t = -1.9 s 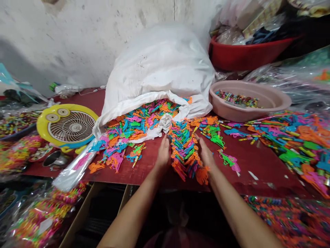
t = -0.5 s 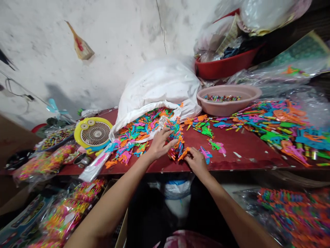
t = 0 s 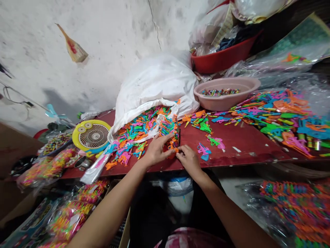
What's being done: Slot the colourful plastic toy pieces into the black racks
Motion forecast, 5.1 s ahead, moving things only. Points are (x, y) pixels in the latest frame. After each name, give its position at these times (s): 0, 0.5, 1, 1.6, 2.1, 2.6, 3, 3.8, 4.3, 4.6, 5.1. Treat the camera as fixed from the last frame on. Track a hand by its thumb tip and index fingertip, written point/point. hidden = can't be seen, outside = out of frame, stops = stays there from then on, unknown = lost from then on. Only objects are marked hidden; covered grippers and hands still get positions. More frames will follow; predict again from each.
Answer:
black rack filled with colourful toys: (171, 132) (168, 132) (164, 133) (160, 137) (160, 137) (162, 137) (161, 135) (164, 133) (162, 133) (161, 132) (157, 134)
orange plastic toy gun: (176, 149) (175, 150) (171, 152) (166, 169) (168, 170) (187, 147) (186, 139) (188, 134) (190, 131) stops
left hand: (174, 150)/(175, 135) (172, 150)/(171, 140) (165, 151)/(166, 145) (161, 164)/(160, 160) (165, 168)/(165, 163) (167, 153)/(161, 138) (157, 151)/(156, 140) (159, 136)/(158, 132) (157, 135)/(157, 133) (156, 135)/(157, 130) (156, 137)/(154, 134)
right hand: (178, 153)/(177, 153) (176, 153)/(173, 153) (171, 155)/(169, 155) (168, 176)/(168, 178) (168, 178)/(169, 181) (180, 156)/(183, 156) (183, 147)/(186, 149) (178, 131)/(177, 125) (171, 133)/(171, 127) (171, 131)/(171, 120) (158, 132)/(155, 131)

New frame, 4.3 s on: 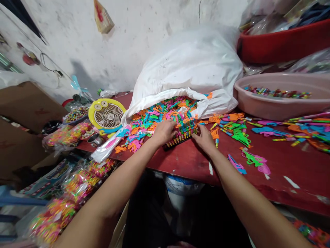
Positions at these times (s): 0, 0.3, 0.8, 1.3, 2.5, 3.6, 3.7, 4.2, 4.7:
black rack filled with colourful toys: (182, 131) (182, 129) (177, 131) (177, 131) (175, 131) (168, 127) (168, 126) (166, 125) (169, 127)
left hand: (175, 131)/(175, 129) (174, 132)/(176, 126) (174, 133)/(172, 130) (173, 132)/(171, 129) (175, 131)/(174, 125) (164, 151)/(167, 146) (164, 152)/(167, 147) (164, 154)/(167, 148) (166, 156)/(169, 149)
right hand: (192, 133)/(193, 125) (194, 131)/(197, 117) (178, 129)/(174, 126) (177, 128)/(174, 125) (178, 130)/(174, 126) (162, 131)/(163, 126) (162, 132)/(163, 126) (160, 140)/(157, 129) (162, 138)/(159, 128)

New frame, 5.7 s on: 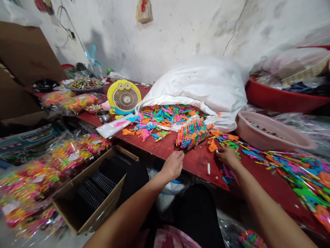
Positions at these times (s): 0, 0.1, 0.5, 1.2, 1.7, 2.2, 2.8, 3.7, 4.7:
black rack filled with colourful toys: (193, 134) (193, 134) (193, 134) (181, 135) (183, 133) (183, 134) (182, 134) (181, 134) (179, 133)
orange plastic toy gun: (213, 146) (218, 146) (208, 151) (210, 145) stops
left hand: (182, 162)/(186, 155) (181, 161)/(186, 154) (181, 159)/(184, 154) (172, 148)/(168, 139) (178, 141)/(179, 128) (178, 140)/(178, 127) (175, 140)/(179, 127) (179, 138)/(177, 132) (177, 134)/(176, 125)
right hand: (217, 153)/(218, 154) (218, 154)/(220, 155) (205, 154)/(209, 157) (209, 147)/(209, 143) (199, 149)/(197, 147) (191, 150)/(189, 151) (178, 146)/(177, 147) (183, 149)/(179, 147) (183, 139)/(182, 127)

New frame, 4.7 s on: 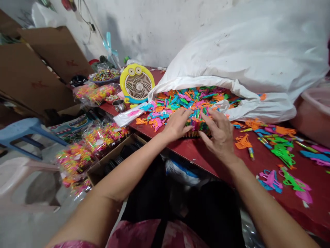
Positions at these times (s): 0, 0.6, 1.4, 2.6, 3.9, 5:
left hand: (193, 125)/(193, 114) (192, 147)/(191, 138) (192, 148)/(191, 143) (191, 143)/(192, 140) (196, 123)/(195, 118) (196, 121)/(195, 120)
right hand: (201, 131)/(200, 117) (197, 126)/(195, 122) (195, 126)/(195, 122) (197, 126)/(198, 122) (198, 140)/(196, 132) (194, 142)/(194, 130)

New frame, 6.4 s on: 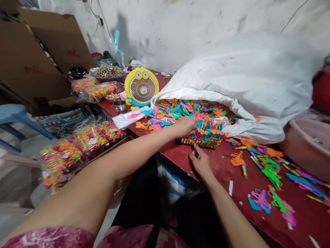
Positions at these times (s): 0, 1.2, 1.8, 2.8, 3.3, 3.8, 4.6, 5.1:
orange plastic toy gun: (238, 160) (238, 160) (238, 160) (238, 160) (238, 161) (235, 172) (205, 156) (200, 158)
left hand: (194, 132)/(192, 132) (191, 129)/(189, 129) (172, 145)/(173, 143) (183, 154)/(186, 148) (187, 158)/(191, 154) stops

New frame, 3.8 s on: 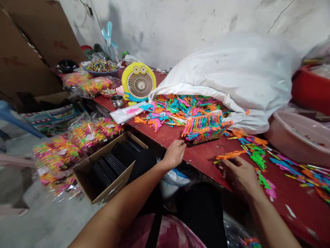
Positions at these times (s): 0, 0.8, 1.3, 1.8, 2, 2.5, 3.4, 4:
orange plastic toy gun: (229, 156) (205, 145) (201, 147) (192, 141) (192, 142) hidden hidden hidden
left hand: (185, 149)/(188, 147) (184, 150)/(189, 146) (184, 150)/(188, 146) (185, 148)/(187, 143) (193, 144)/(190, 134) (196, 135)/(190, 136) (197, 130)/(190, 130) (190, 132)/(181, 122)
right hand: (222, 159)/(223, 158) (197, 146)/(197, 149) (195, 148)/(195, 145) (192, 145)/(192, 145) (192, 144)/(192, 145) (196, 146)/(194, 145) (194, 141)/(192, 142) (219, 131)/(221, 118)

